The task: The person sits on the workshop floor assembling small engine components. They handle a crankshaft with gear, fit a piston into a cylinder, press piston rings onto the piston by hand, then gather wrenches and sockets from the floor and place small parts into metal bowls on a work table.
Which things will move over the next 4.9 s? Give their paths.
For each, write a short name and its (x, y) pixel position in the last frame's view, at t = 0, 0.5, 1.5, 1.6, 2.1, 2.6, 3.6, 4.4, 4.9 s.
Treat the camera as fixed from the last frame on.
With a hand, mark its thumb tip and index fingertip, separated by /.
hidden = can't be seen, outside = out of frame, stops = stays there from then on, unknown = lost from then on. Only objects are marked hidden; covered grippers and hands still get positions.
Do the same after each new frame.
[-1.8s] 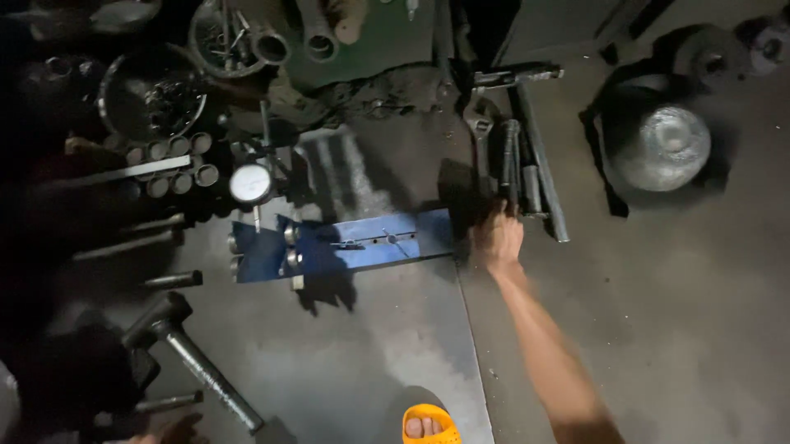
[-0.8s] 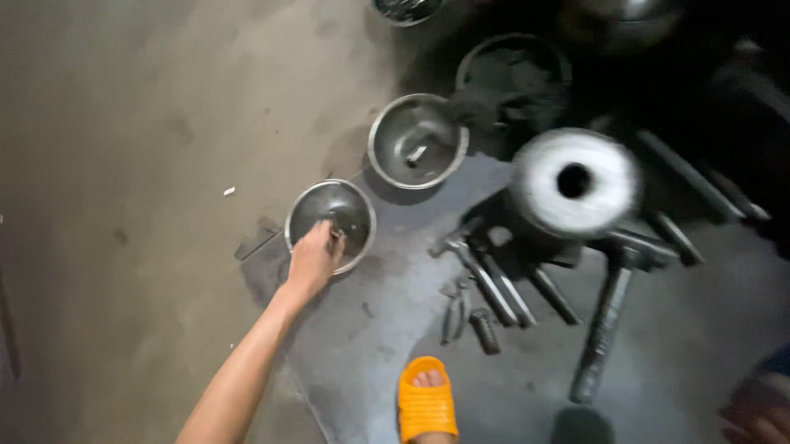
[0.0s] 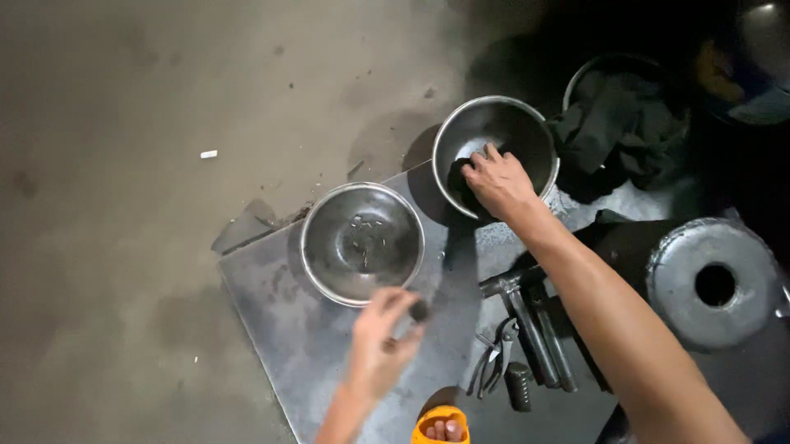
steel bowl: (363, 244) (363, 244) (623, 159) (767, 171) outside outside hidden (503, 146) (498, 155)
dark grey rag: (621, 130) (621, 130) (621, 130) (621, 130) (621, 130) (621, 130) (621, 130) (621, 130) (595, 116)
small steel pin: (413, 314) hidden hidden hidden hidden hidden hidden (424, 283) (424, 283)
small steel pin: (468, 214) (457, 264) hidden hidden hidden hidden hidden (448, 298) (448, 298)
left hand: (417, 325)/(417, 291) (434, 330)/(424, 306) (518, 233)/(516, 258) (596, 223)/(580, 229) unknown
right hand: (481, 186)/(475, 174) (460, 280)/(450, 256) (706, 197)/(689, 174) outside outside outside outside (677, 125)/(706, 87) (627, 142)/(640, 73)

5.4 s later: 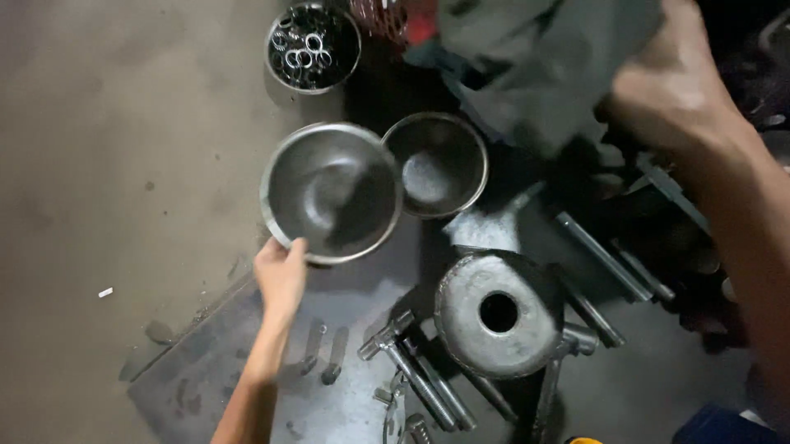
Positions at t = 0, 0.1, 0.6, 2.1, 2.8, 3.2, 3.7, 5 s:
steel bowl: (331, 194) (375, 172) (402, 161) (423, 156) stops
dark grey rag: (543, 68) (571, 72) (468, 131) (425, 166) stops
large metal cylinder with center hole: (497, 314) (497, 314) (497, 314) (525, 211) (546, 199) stops
large steel hammer: (552, 382) (552, 382) (552, 382) (552, 382) (552, 382) (552, 382) (551, 372) (620, 316)
long steel rod: (602, 257) (602, 257) (602, 257) hidden (614, 245) (632, 273) (675, 308) (675, 308)
short steel rod: (595, 316) (595, 316) (595, 316) (595, 316) (595, 316) (595, 316) (595, 316) (637, 297)
left hand: (299, 241)/(302, 234) (335, 215)/(335, 211) (389, 188)/(388, 194) (491, 265)/(462, 221) (456, 329)/(452, 287) (438, 404)/(443, 357) (519, 368)/(521, 337) (546, 323)/(547, 294)
right hand: (591, 96)/outside (578, 83)/(579, 48) (519, 146)/(517, 84) (547, 193)/(542, 148) (634, 309)/(636, 312) (642, 301)/(649, 297) (532, 436)/(559, 409) (658, 314)/(672, 315)

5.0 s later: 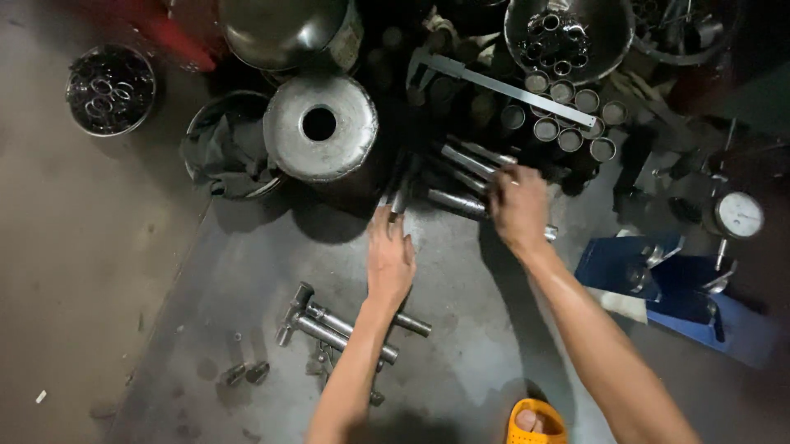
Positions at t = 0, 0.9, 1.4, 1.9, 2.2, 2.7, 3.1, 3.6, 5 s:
large steel hammer: (457, 203) (452, 187) (444, 212) stops
stepped steel rod: (336, 323) (336, 323) (336, 323) (323, 319) (335, 305) hidden hidden hidden hidden
short flanged steel punch: (411, 324) (411, 324) (411, 324) (411, 324) (411, 324) (411, 324) (394, 301) hidden hidden
short steel rod: (467, 180) (489, 186) (489, 186) (489, 186) (489, 186) (489, 186) (489, 186) hidden hidden
left hand: (406, 240)/(394, 214) (399, 202)/(397, 204) (306, 248)/(295, 236) (280, 304)/(275, 297) (263, 331)/(255, 313) (254, 361)/(250, 333) (275, 348)/(269, 326) (256, 345)/(253, 325) (244, 357)/(240, 339)
right hand: (490, 186)/(501, 181) (470, 208)/(475, 194) (449, 267)/(448, 255) (338, 342)/(338, 324) (357, 325)/(357, 308) (486, 163)/(489, 150) (414, 310)/(405, 291) (435, 238)/(431, 206) (420, 240)/(428, 214)

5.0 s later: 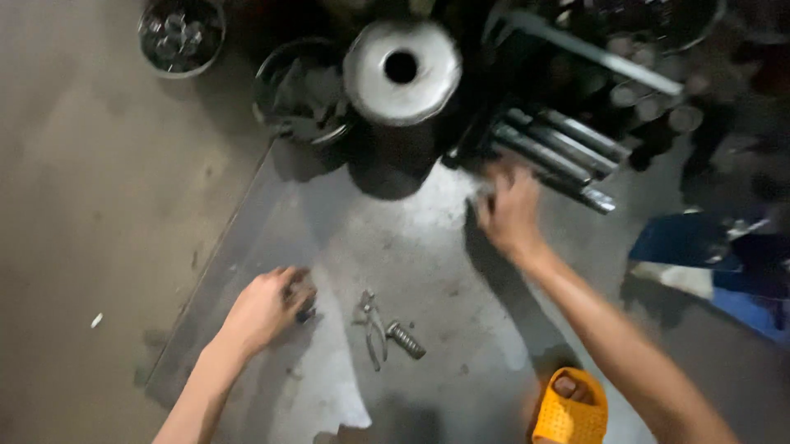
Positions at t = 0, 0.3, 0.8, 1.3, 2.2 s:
metal coil spring: (406, 340) (390, 338) (555, 104) hidden hidden
metal pliers: (373, 327) (373, 327) (373, 327) (363, 310) hidden
left hand: (309, 293)/(303, 277) (335, 279)/(330, 262) (333, 293)/(326, 277) (336, 290)/(330, 274) (320, 297)/(312, 282)
right hand: (481, 201)/(492, 175) (391, 343)/(406, 331) (538, 127)/(550, 115) (352, 349)/(369, 310) (564, 165)/(571, 141)

